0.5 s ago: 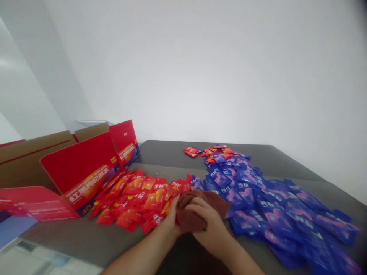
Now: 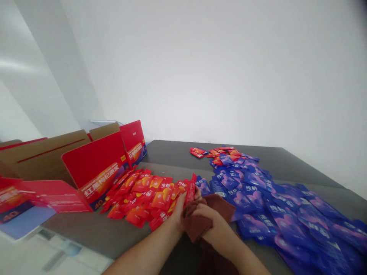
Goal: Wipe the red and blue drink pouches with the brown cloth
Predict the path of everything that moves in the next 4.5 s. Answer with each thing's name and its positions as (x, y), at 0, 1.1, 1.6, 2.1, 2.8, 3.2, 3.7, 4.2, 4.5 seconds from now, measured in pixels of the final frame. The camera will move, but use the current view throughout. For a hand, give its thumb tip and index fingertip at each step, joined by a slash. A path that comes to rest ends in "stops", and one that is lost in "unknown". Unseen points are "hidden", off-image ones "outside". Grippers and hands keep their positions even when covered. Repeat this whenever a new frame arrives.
brown cloth: (205, 218) (213, 226) (216, 229) (222, 226) (225, 250) (223, 255) (215, 220) (219, 214) (221, 209)
right hand: (201, 225)/(192, 218) (212, 204)/(206, 190) (215, 201)/(210, 189) (242, 197)/(224, 199) (232, 228)/(228, 239) (228, 231)/(224, 242) (229, 192)/(226, 180) (207, 161)/(209, 153) (201, 157)/(201, 151)

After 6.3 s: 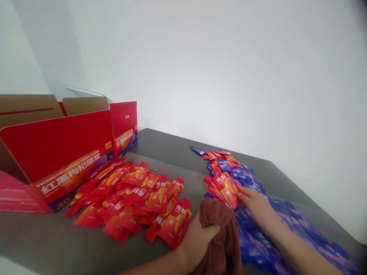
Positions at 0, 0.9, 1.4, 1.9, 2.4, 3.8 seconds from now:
brown cloth: (221, 235) (214, 263) outside (219, 267) (218, 255) (219, 271)
pair of red drink pouches: (225, 189) (237, 240) (228, 218) (217, 205) (236, 208) (222, 198)
left hand: (221, 229)/(219, 208) (216, 215)/(211, 208) (219, 232)/(220, 204) (218, 219)/(223, 211) (200, 217)/(210, 208) (219, 238)/(227, 226)
right hand: (239, 192)/(229, 192) (247, 255)/(235, 239) (235, 226)/(222, 224) (222, 211)/(215, 201) (221, 225)/(211, 224) (223, 193)/(219, 189)

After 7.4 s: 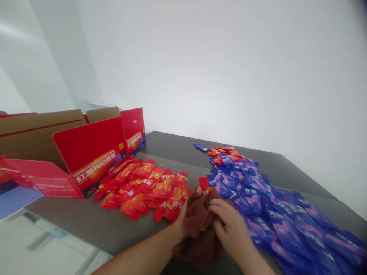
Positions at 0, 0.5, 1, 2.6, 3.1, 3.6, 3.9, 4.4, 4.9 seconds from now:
brown cloth: (201, 228) (204, 241) (209, 235) (231, 211) (232, 212) (233, 212) (233, 213) (234, 216) (231, 214)
bunch of red drink pouches: (222, 155) (222, 155) (222, 155) (219, 153) (225, 160) (232, 167) (236, 172) (243, 176) (251, 174)
red drink pouch: hidden hidden hidden hidden hidden hidden hidden (250, 185) (236, 174)
right hand: (219, 221)/(208, 221) (218, 226)/(208, 231) (224, 214)/(217, 220) (217, 156)/(221, 148) unknown

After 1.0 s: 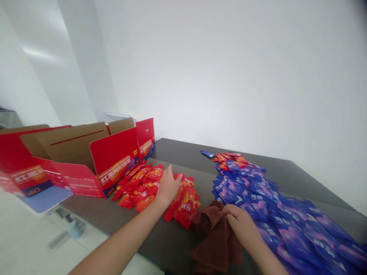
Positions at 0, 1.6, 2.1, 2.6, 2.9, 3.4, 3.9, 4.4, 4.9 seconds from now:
brown cloth: (215, 235) (237, 215) (238, 215) (238, 216) (239, 217) (239, 219) (235, 216) (228, 230) (220, 219)
bunch of red drink pouches: (228, 161) (225, 159) (230, 165) (237, 172) (242, 177) (247, 181) (252, 178) stops
red drink pouch: hidden hidden hidden hidden hidden (256, 191) (241, 179) (229, 200) (202, 180)
left hand: (181, 176)/(177, 167) (243, 243)/(246, 222) unknown
right hand: (229, 217)/(223, 222) (223, 161)/(227, 154) unknown

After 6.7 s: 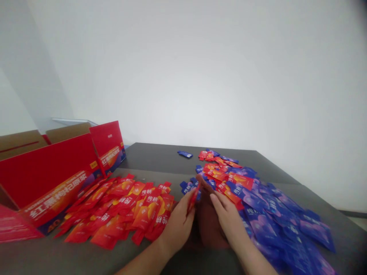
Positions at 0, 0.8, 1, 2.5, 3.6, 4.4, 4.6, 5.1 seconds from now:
brown cloth: (211, 218) (215, 223) (223, 211) (213, 229) (198, 229) (201, 239) (200, 230) (213, 229)
red drink pouch: (194, 197) (208, 207) (197, 194) (202, 211) hidden hidden hidden hidden
red drink pouch: hidden hidden hidden hidden (232, 200) (228, 186) (221, 184) (207, 195)
left hand: (196, 210)/(198, 191) (202, 213)/(206, 218) (196, 206)/(199, 205) (200, 213)/(206, 210) (201, 186)/(207, 179) (221, 192)/(219, 192) (208, 183)/(209, 189) (199, 209)/(204, 198)
right hand: (212, 195)/(207, 191) (226, 188)/(218, 188) (235, 190)/(230, 184) (212, 197)/(208, 195) (197, 209)/(195, 213) (195, 216)/(192, 214) (199, 206)/(195, 207) (214, 191)/(209, 198)

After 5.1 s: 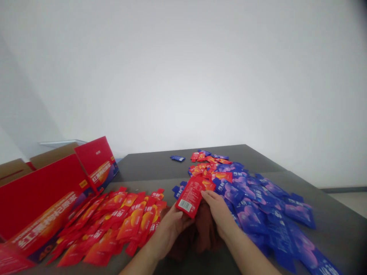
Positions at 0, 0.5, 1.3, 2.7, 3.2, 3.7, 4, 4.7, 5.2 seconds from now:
brown cloth: (201, 228) (203, 212) (203, 221) (195, 223) (199, 230) (197, 227) (196, 228) (192, 237) (197, 241)
red drink pouch: (191, 196) (184, 200) (190, 212) (186, 217) (189, 216) (153, 200) (130, 219) hidden hidden
left hand: (186, 210)/(192, 199) (179, 205)/(186, 201) (188, 214)/(194, 207) (187, 218)/(191, 222) (188, 218)/(193, 221) (146, 207)/(147, 213) (122, 227)/(126, 234) (192, 186)/(194, 180) (211, 188)/(211, 184)
right hand: (200, 191)/(197, 198) (207, 198)/(205, 194) (195, 199)/(193, 197) (190, 206)/(185, 201) (193, 203)/(188, 200) (208, 189)/(202, 193) (203, 193)/(198, 197) (188, 216)/(185, 219) (186, 218)/(185, 219)

